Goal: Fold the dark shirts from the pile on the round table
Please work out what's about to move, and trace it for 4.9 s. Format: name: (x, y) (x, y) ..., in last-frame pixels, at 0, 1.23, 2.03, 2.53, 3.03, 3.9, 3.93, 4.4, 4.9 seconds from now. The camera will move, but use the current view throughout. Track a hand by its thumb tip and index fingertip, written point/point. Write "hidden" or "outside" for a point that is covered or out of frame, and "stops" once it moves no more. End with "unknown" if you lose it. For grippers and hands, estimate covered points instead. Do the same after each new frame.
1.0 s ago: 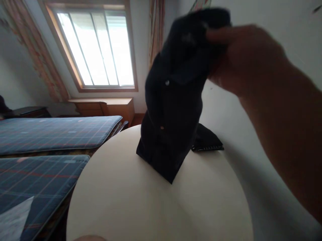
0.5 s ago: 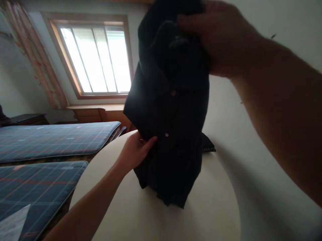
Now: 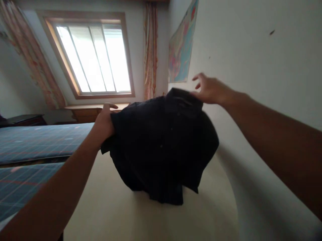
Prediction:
navy button-up shirt: (161, 147) (144, 128) (145, 147) (146, 156) (151, 214) stops
plain black shirt: (188, 138) (188, 138) (191, 134) (197, 116) (181, 111) (162, 169) (162, 168) (146, 113) (140, 146)
left hand: (123, 120)/(122, 114) (127, 86)/(130, 91) unknown
right hand: (192, 94)/(192, 87) (183, 103)/(177, 99) (199, 126)/(198, 125) (208, 79)/(203, 81) (179, 63)/(176, 72) (174, 172)/(169, 169) (176, 169)/(170, 167) (179, 113)/(182, 96) (183, 142)/(181, 140)

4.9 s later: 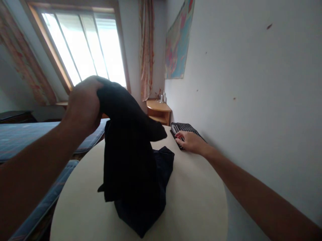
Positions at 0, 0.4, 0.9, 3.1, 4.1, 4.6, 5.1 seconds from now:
plain black shirt: (128, 144) (155, 172) (136, 192) (136, 192) (136, 192) (136, 192) hidden
black shirt with white pinstripes: (187, 131) (187, 131) (185, 133) (145, 125) (159, 150) (157, 138) (152, 175)
left hand: (113, 103)/(116, 99) (149, 180)/(158, 168) (156, 166)/(160, 156) (120, 84)/(113, 82) (156, 124)/(143, 108) unknown
right hand: (177, 140)/(176, 137) (184, 140)/(188, 137) (188, 135)/(188, 134) (167, 165)/(164, 165) (193, 95)/(187, 95) (176, 84)/(171, 78) (176, 142)/(172, 138)

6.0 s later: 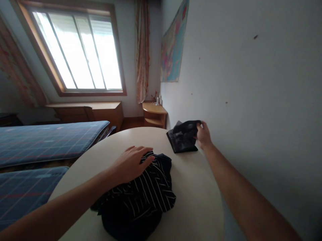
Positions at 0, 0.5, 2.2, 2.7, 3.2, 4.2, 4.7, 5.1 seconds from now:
dark gray polo with white trim: (185, 133) (218, 156) (220, 156) (166, 93) (134, 166) (146, 175) (131, 209) (131, 209)
black shirt with gray sleeve stripes: (184, 148) (184, 148) (184, 148) (184, 148) (184, 148) (177, 142) (182, 141) (191, 139)
left hand: (154, 157)/(154, 150) (176, 118)/(178, 119) (176, 144)/(177, 138) (133, 56)/(144, 28) (136, 155)/(135, 151) (143, 210)/(149, 183) (165, 138)/(158, 118) (181, 114)/(178, 109)
right hand: (196, 122)/(196, 122) (220, 68)/(216, 69) (223, 72)/(210, 78) (179, 45)/(183, 26) (167, 153)/(162, 149) (183, 140)/(182, 139) unknown

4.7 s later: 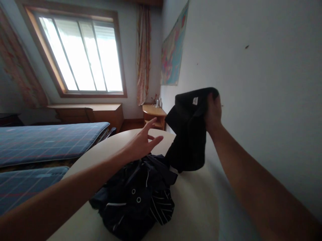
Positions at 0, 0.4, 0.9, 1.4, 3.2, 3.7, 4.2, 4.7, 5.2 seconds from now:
dark gray polo with white trim: (133, 193) (133, 193) (133, 193) (133, 193) (133, 193) (133, 193) (133, 193) (133, 193) (115, 180)
black shirt with gray sleeve stripes: (179, 142) (188, 140) (161, 154) (161, 156) (107, 94) (139, 187) (135, 182) (140, 185) (120, 154)
left hand: (163, 138)/(157, 119) (177, 117)/(175, 112) (154, 117)/(154, 118) (143, 120)/(142, 121) unknown

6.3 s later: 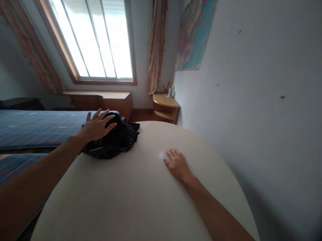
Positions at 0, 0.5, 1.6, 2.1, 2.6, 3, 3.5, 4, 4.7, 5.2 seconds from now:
black shirt with gray sleeve stripes: (112, 133) (112, 133) (112, 133) (112, 133) (112, 133) (112, 133) (112, 133) (107, 127) (131, 142) (144, 148)
left hand: (115, 123)/(114, 116) (156, 157)/(158, 150) (157, 159)/(158, 150) (157, 159)/(158, 150) (157, 159)/(158, 150) (157, 159)/(158, 150) (138, 137)/(137, 127) (118, 131)/(118, 128) (162, 152)/(165, 150) (149, 155)/(148, 154)

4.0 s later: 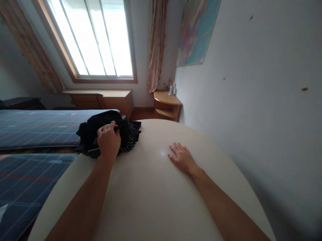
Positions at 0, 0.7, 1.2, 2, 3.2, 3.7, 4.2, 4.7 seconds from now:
black shirt with gray sleeve stripes: (105, 126) (132, 143) (147, 148) (161, 155) (164, 151) (161, 146) (163, 146) (168, 143)
left hand: (118, 130)/(118, 127) (166, 153)/(169, 150) (151, 155)/(151, 154) (140, 135)/(142, 134) (149, 164)/(153, 149) (144, 141)/(145, 139) (145, 146)/(147, 145) (152, 152)/(158, 145)
right hand: (169, 155)/(170, 146) (167, 159)/(167, 143) (187, 144)/(189, 136) (186, 141)/(189, 134) (176, 162)/(176, 153) (187, 153)/(186, 152) (186, 150)/(184, 151) (185, 151)/(183, 147)

